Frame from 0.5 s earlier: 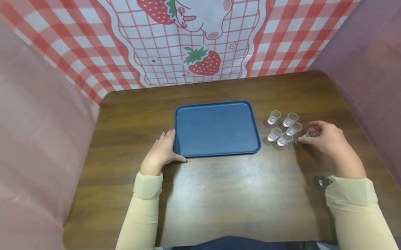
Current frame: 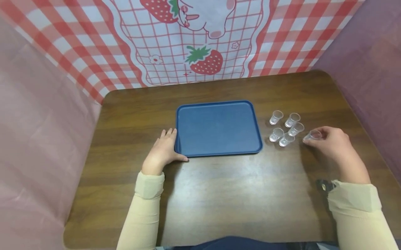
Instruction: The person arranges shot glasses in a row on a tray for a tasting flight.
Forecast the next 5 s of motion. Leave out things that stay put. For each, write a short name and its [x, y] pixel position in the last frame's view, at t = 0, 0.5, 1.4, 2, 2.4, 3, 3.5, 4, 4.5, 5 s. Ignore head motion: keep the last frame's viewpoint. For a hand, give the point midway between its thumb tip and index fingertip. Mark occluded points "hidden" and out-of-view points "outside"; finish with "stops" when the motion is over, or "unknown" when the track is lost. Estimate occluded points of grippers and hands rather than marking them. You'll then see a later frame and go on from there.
clear shot glass: [313, 137] [314, 137] [316, 122] [301, 118] [290, 116] [271, 116] [252, 117] [233, 119] [215, 122] [197, 125]
right hand: [310, 136] [314, 137] [313, 123] [299, 121] [288, 119] [271, 118] [251, 120] [233, 122] [216, 125] [199, 127]

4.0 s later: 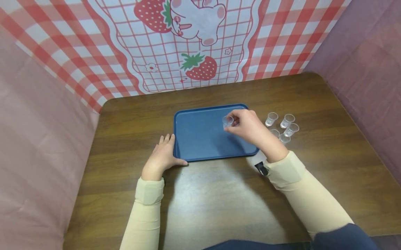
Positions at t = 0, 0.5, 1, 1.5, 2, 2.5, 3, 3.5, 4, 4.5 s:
clear shot glass: [227, 122] [210, 125] [194, 129] [186, 130] [183, 131] stops
right hand: [228, 125] [212, 128] [196, 131] [188, 131] [185, 133] [185, 133] [190, 130] [201, 125] [214, 120] [230, 118]

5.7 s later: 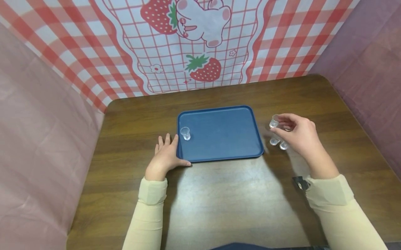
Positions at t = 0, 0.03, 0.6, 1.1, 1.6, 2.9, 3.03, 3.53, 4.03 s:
clear shot glass: [284, 144] [284, 144] [284, 144] [284, 144] [284, 144] [292, 142] [293, 141] [294, 138] [289, 133]
right hand: [276, 124] [277, 124] [286, 129] [289, 134] [288, 139] [294, 141] [295, 140] [295, 137] [290, 132]

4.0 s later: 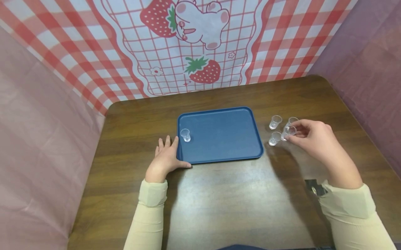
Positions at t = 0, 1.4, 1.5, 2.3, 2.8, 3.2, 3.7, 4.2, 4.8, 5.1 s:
clear shot glass: [288, 133] [250, 128] [247, 128] [217, 133] [209, 134] [201, 134] [197, 134] stops
right hand: [289, 133] [252, 129] [249, 129] [219, 134] [211, 134] [203, 134] [199, 134] [199, 135] [203, 132] [211, 129]

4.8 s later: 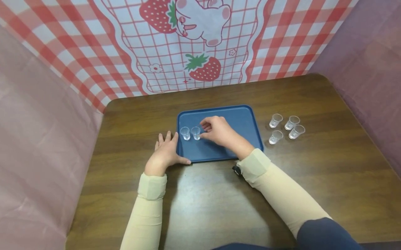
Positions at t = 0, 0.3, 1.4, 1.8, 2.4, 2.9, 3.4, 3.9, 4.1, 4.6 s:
right hand: [203, 130] [211, 128] [257, 120] [267, 122] [273, 127] [277, 132] [278, 137] [278, 138] [279, 138] [278, 134]

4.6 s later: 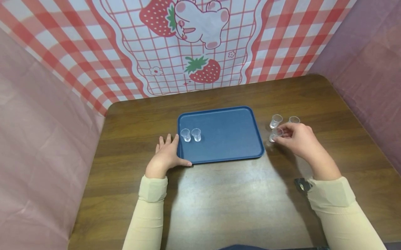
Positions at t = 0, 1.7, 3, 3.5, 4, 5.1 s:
clear shot glass: [276, 135] [253, 126] [225, 128] [215, 131] [210, 134] [207, 135]
right hand: [278, 135] [255, 127] [227, 130] [218, 132] [212, 134] [210, 134]

